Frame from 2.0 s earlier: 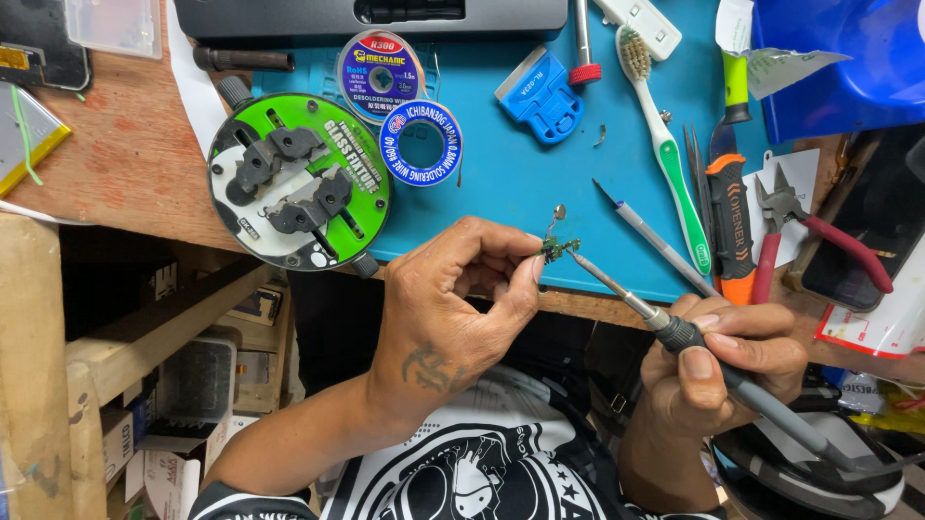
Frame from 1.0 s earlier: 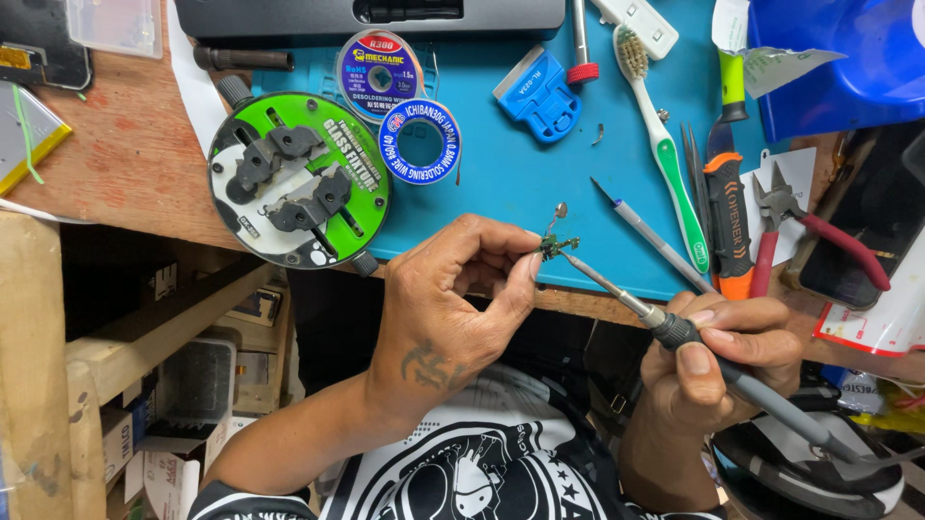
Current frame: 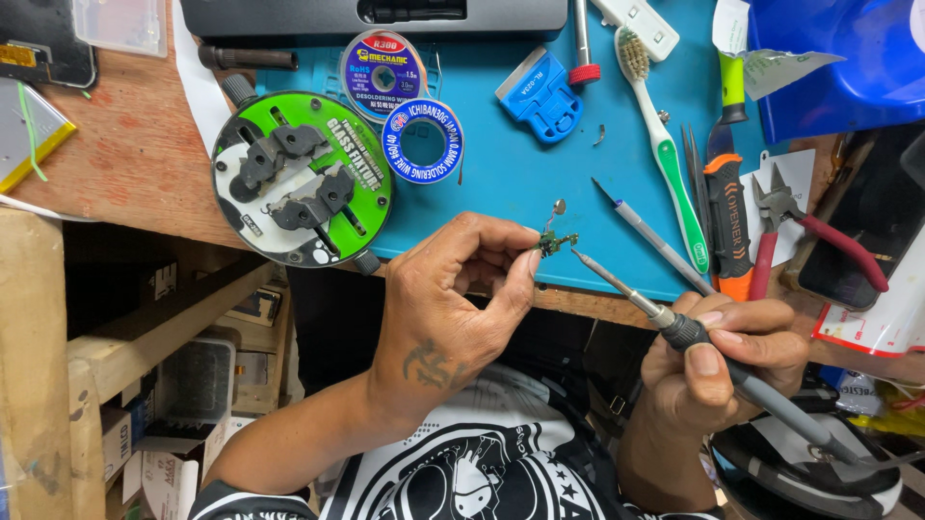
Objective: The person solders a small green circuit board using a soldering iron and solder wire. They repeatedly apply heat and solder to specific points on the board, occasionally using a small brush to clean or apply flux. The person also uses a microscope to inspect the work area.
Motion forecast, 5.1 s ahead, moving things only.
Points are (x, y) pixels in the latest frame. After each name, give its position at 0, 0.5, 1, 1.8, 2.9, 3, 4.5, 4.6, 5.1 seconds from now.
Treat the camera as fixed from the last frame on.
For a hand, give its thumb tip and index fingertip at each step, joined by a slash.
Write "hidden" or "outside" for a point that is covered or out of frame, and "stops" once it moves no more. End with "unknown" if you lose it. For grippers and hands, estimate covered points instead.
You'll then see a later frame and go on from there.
grey soldering iron: (711, 355) (727, 347) (719, 333) (708, 307) (700, 317) (698, 317) (709, 311) (709, 312) (734, 315)
small green circuit board: (552, 243) (519, 228) (535, 228) (542, 215) stops
left hand: (535, 255)/(532, 240) (510, 255)/(506, 223) (523, 254)/(517, 225) (531, 238)/(518, 219) stops
right hand: (708, 341)/(725, 341) (717, 330)/(736, 332) (708, 314)/(734, 314) (696, 284)/(728, 289) (679, 291)/(713, 298) (678, 291)/(713, 298) (696, 291)/(728, 298) (696, 292)/(726, 300) (730, 299)/(747, 305)

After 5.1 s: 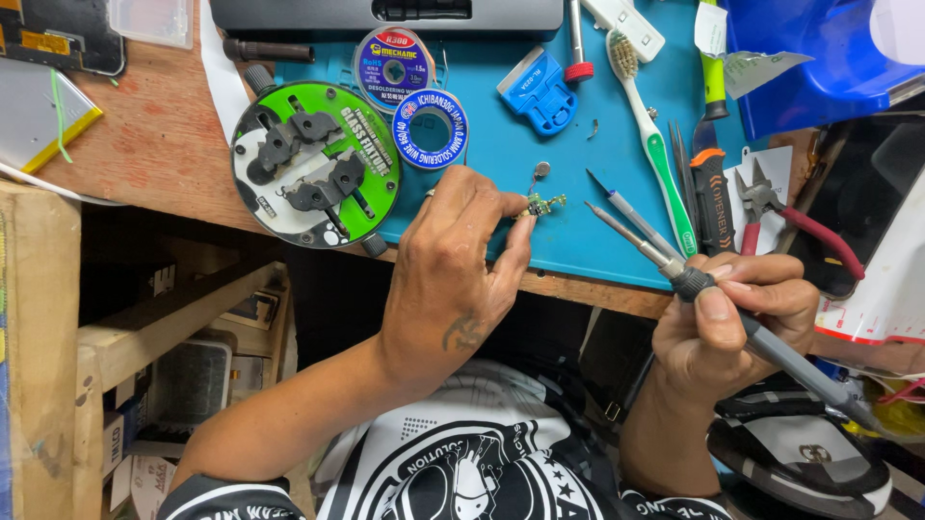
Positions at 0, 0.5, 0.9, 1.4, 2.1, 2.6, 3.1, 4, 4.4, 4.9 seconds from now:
grey soldering iron: (723, 308) (723, 309) (722, 307) (776, 343) (728, 302) (729, 300) (723, 297) (691, 303) (686, 302) (683, 304)
purple and red desoldering wick spool: (393, 69) (393, 69) (393, 69) (393, 69) (413, 44) outside hidden hidden hidden hidden
left hand: (526, 226)/(517, 211) (524, 227)/(515, 210) (520, 230)/(515, 196) (507, 225)/(503, 200) (448, 105)/(471, 80) outside (519, 223)/(503, 218) (522, 211)/(508, 209) (526, 216)/(518, 204) (528, 220)/(518, 206)
right hand: (718, 292)/(735, 298) (717, 292)/(732, 299) (713, 288)/(733, 290) (746, 326)/(773, 316) (722, 289)/(737, 283) (721, 287)/(741, 280) (700, 292)/(730, 276) (666, 279)/(693, 286) (659, 282)/(686, 290) (651, 286)/(686, 288)

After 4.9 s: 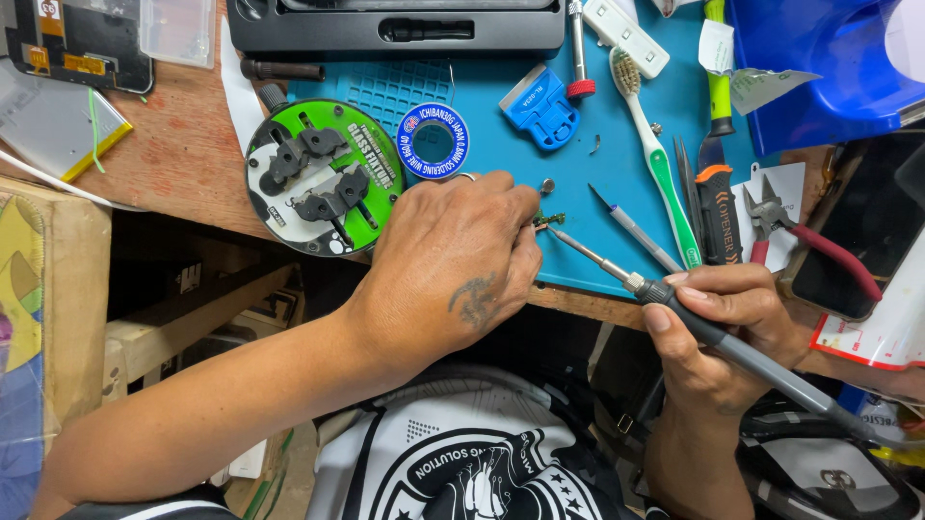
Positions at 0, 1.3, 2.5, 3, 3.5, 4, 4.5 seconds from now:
grey soldering iron: (691, 319) (689, 320) (688, 322) (687, 322) (684, 323) (681, 329) (675, 337)
left hand: (532, 232)/(524, 217) (532, 238)/(511, 241) (530, 238)/(514, 240) (533, 245)/(520, 241) (530, 239)/(515, 238) stops
right hand: (659, 299)/(694, 303) (653, 303)/(686, 307) (649, 307)/(687, 307) (649, 303)/(684, 311) (647, 304)/(683, 310) (644, 308)/(684, 312) (636, 310)/(679, 314)

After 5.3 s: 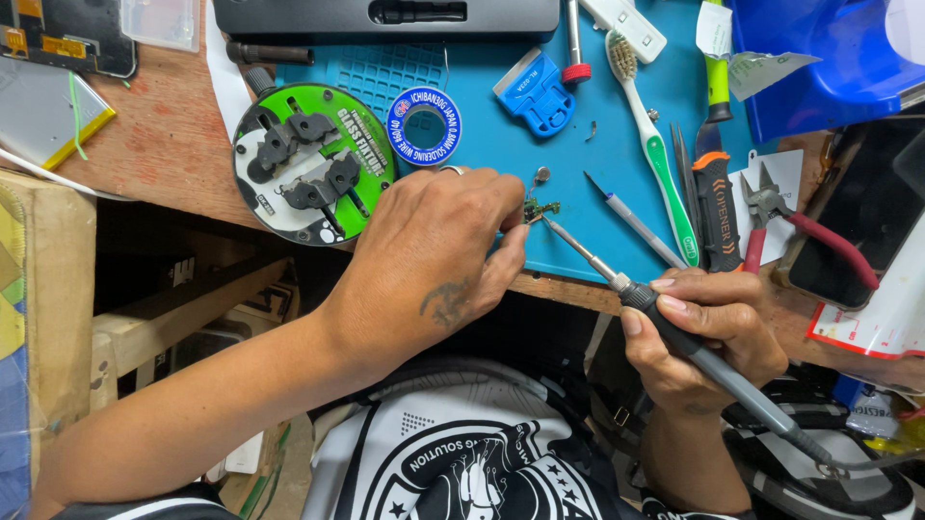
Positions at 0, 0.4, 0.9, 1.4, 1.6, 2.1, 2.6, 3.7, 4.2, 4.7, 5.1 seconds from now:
grey soldering iron: (669, 328) (668, 328) (667, 329) (668, 329) (684, 328) (704, 325) (726, 321) (688, 323) (674, 330) (653, 349) (642, 352)
right hand: (631, 305)/(674, 307) (630, 306)/(672, 309) (626, 308)/(670, 311) (629, 306)/(671, 308) (652, 308)/(694, 308) (916, 390)/(924, 387) (714, 299)/(755, 307) (672, 298)/(713, 306) (661, 307)/(698, 312) (635, 325)/(672, 330) (625, 330)/(659, 339)

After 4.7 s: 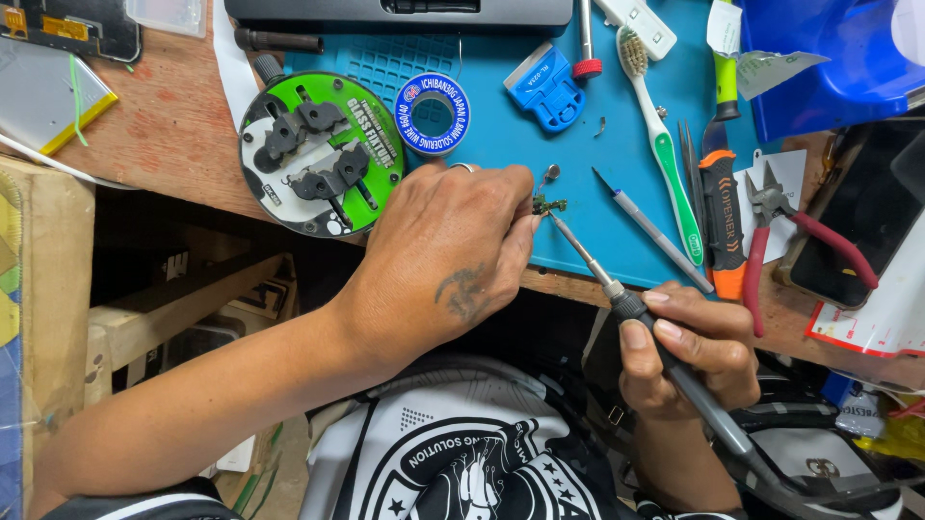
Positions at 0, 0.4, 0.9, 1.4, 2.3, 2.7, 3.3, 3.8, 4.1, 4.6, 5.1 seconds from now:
grey soldering iron: (655, 347) (644, 349) (644, 349) (643, 348) (653, 344) (655, 342) (645, 346) (726, 367) (710, 354) (701, 339) (708, 331)
left hand: (529, 219)/(507, 223) (535, 226)/(516, 230) (531, 231)/(522, 220) (529, 236)/(510, 239) (526, 230)/(515, 234) (527, 231)/(514, 235) (528, 229)/(511, 231) (534, 225)/(512, 220) (529, 218)/(507, 219) (528, 195)/(505, 195) (497, 125)/(487, 127)
right hand: (636, 322)/(674, 328) (627, 328)/(661, 336) (626, 325)/(662, 335) (623, 323)/(659, 334) (632, 319)/(668, 328) (635, 319)/(670, 325) (617, 326)/(660, 332) (712, 339)/(755, 348) (694, 335)/(737, 343) (686, 312)/(718, 320) (693, 301)/(726, 312)

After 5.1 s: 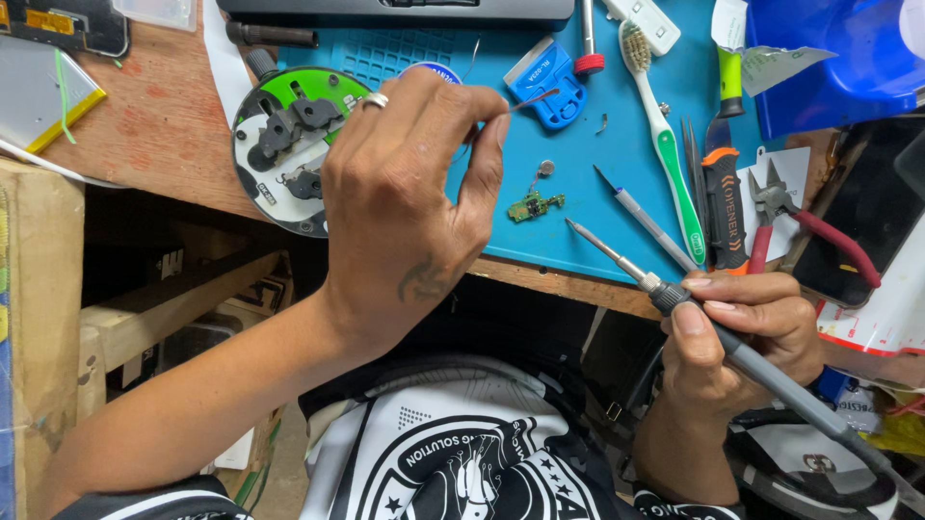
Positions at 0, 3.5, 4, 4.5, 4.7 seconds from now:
right hand: (693, 300)/(727, 311) outside outside unknown

